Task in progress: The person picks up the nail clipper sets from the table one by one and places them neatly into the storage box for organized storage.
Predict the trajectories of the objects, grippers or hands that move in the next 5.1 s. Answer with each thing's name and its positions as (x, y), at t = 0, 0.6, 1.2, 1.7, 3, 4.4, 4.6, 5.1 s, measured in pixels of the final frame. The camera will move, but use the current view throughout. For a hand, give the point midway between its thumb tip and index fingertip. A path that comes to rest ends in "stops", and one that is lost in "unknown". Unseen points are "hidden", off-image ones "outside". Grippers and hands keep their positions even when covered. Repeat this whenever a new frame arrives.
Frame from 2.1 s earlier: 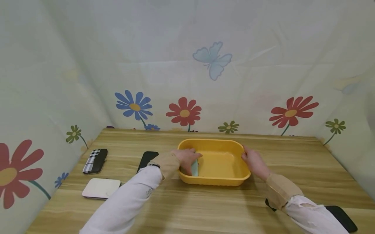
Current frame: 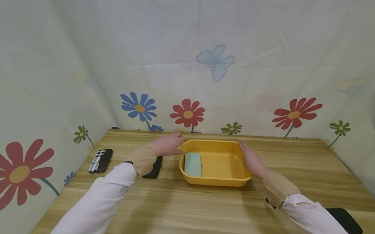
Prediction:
black nail clipper case: (154, 168) (154, 168) (154, 168) (154, 166) (156, 165) (157, 164) (161, 161) (166, 149)
left hand: (187, 146) (171, 146) (161, 153) (162, 155) (162, 156) (164, 154) (167, 151) (172, 137)

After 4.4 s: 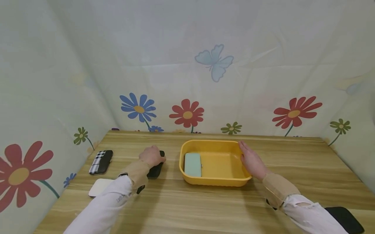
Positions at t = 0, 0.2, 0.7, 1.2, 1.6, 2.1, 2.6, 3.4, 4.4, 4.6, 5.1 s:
black nail clipper case: (156, 165) (160, 161) (165, 150) (168, 150) (171, 151) (175, 151) (179, 151) (186, 154) (193, 156) (195, 158) (197, 159)
left hand: (164, 154) (167, 152) (171, 138) (176, 140) (178, 141) (183, 140) (186, 141) (192, 141) (199, 143) stops

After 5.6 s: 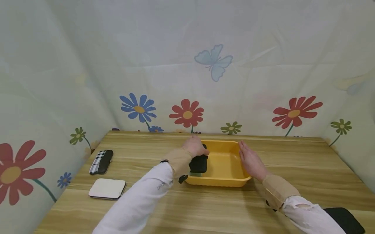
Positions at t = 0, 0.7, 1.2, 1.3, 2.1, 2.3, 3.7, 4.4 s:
black nail clipper case: (199, 160) (205, 160) (208, 162) (209, 162) (214, 163) (216, 164) (215, 167) (215, 168)
left hand: (204, 145) (209, 146) (212, 148) (213, 149) (218, 151) (218, 150) (218, 156) (219, 160)

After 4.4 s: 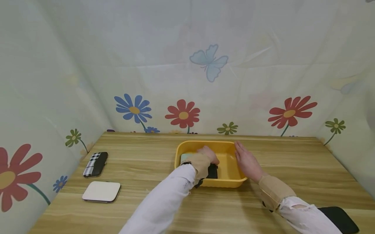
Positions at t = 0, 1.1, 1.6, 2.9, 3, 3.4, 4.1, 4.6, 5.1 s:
left hand: (215, 160) (215, 161) (216, 157) (201, 150) (200, 150) (193, 147) (187, 146) (175, 148) (159, 153)

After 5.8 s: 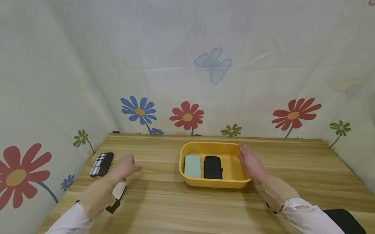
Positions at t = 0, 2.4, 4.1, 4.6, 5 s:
white nail clipper case: (118, 190) (113, 192) (109, 195) (110, 194) (114, 191)
left hand: (142, 167) (115, 177) (117, 178) (119, 176) (123, 174)

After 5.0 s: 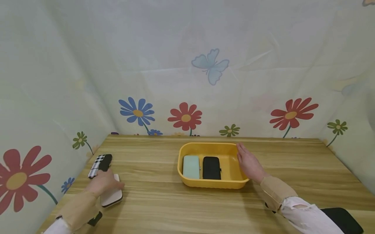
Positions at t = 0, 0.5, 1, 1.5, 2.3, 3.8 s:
white nail clipper case: (111, 193) (115, 192) (120, 189) (124, 186) (131, 182) (144, 175)
left hand: (121, 175) (125, 177) (130, 176) (134, 172) (141, 169) (155, 162)

